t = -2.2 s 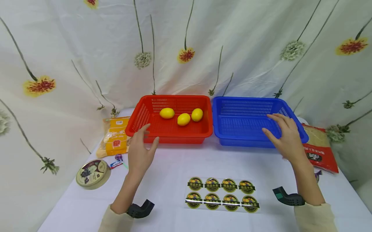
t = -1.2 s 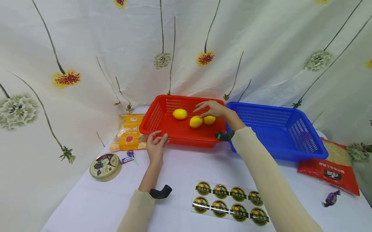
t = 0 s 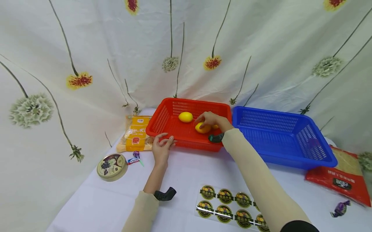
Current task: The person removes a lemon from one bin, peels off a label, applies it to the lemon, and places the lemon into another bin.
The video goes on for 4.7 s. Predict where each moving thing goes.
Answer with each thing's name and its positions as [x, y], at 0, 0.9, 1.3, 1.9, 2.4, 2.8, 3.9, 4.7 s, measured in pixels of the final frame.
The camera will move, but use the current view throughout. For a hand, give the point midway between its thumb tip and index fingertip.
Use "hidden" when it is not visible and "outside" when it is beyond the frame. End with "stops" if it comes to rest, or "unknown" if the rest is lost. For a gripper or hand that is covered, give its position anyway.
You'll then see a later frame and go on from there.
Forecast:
yellow lemon: [203, 128] [213, 116] [237, 161] [234, 174] [236, 168] stops
left hand: [162, 135] [163, 134] [163, 133] [172, 142] [198, 181] [197, 183] [197, 177] [197, 176]
right hand: [190, 125] [200, 117] [222, 159] [221, 171] [222, 172] [207, 184] stops

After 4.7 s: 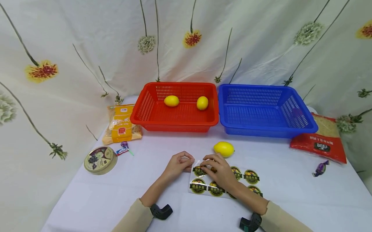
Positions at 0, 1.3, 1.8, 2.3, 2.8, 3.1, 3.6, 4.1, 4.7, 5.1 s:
round black and gold label: [200, 171] [228, 158] [223, 158] stops
left hand: [187, 161] [216, 154] [215, 155] [214, 154] [214, 154] [214, 154] [213, 149] [212, 150] [212, 150] [216, 157]
right hand: [194, 167] [222, 152] [216, 153] [216, 152] [215, 155] [215, 155] [215, 155] [218, 151] stops

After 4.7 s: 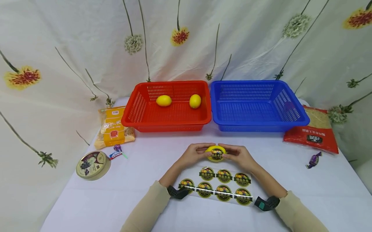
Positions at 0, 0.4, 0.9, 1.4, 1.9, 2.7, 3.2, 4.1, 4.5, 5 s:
yellow lemon: [216, 153] [216, 154] [215, 153] [215, 153] [215, 154] [239, 120] [274, 95] [267, 112] [264, 114] [264, 114]
round black and gold label: [216, 155] [216, 155] [216, 154] [216, 154] [216, 155] [239, 121] [276, 94] [269, 112] stops
left hand: [206, 149] [210, 155] [211, 154] [211, 154] [210, 155] [233, 121] [270, 94] [260, 110] [255, 104] [203, 109]
right hand: [213, 150] [214, 150] [214, 150] [214, 150] [260, 126] [278, 120] [279, 120] [279, 120] [279, 120] [274, 122]

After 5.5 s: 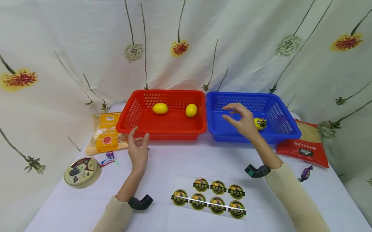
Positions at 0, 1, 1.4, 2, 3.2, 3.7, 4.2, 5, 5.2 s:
yellow lemon: [191, 110] [191, 110] [190, 114] [189, 118] [218, 159] [218, 161] [218, 155] stops
left hand: [136, 129] [138, 130] [137, 130] [137, 130] [139, 128] [165, 144] [186, 179] [187, 176] [187, 175]
right hand: [216, 113] [182, 110] [181, 114] [180, 118] [206, 159] [206, 159] [212, 165] [197, 176] [198, 177]

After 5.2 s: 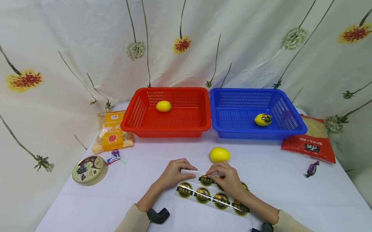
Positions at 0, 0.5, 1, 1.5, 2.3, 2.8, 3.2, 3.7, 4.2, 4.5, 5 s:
yellow lemon: [220, 155] [220, 155] [218, 157] [212, 163] stops
round black and gold label: [206, 180] [225, 169] [232, 160] [216, 166] [214, 163] [214, 163] [214, 164] [214, 165] [212, 165] stops
left hand: [189, 173] [197, 157] [211, 157] [205, 163] [202, 162] [202, 162] [202, 163] [202, 158] [202, 159] [201, 159] [205, 164]
right hand: [200, 175] [221, 165] [228, 156] [209, 160] [206, 159] [206, 162] [205, 163] [205, 163] [208, 160] stops

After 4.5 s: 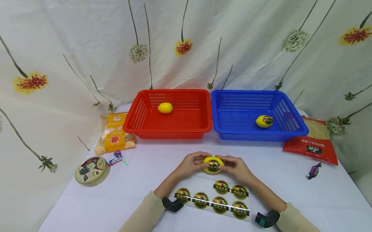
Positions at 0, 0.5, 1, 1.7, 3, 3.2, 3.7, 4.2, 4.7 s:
yellow lemon: [213, 165] [212, 164] [212, 164] [249, 101] [246, 119] stops
round black and gold label: [213, 166] [212, 165] [212, 164] [250, 101] [247, 117] stops
left hand: [202, 160] [206, 165] [206, 164] [242, 102] [243, 113] [239, 110] [163, 124] [140, 128] [140, 130]
right hand: [210, 162] [210, 161] [251, 136] [272, 128] [272, 129] [272, 129] [256, 123] [189, 101] [157, 99]

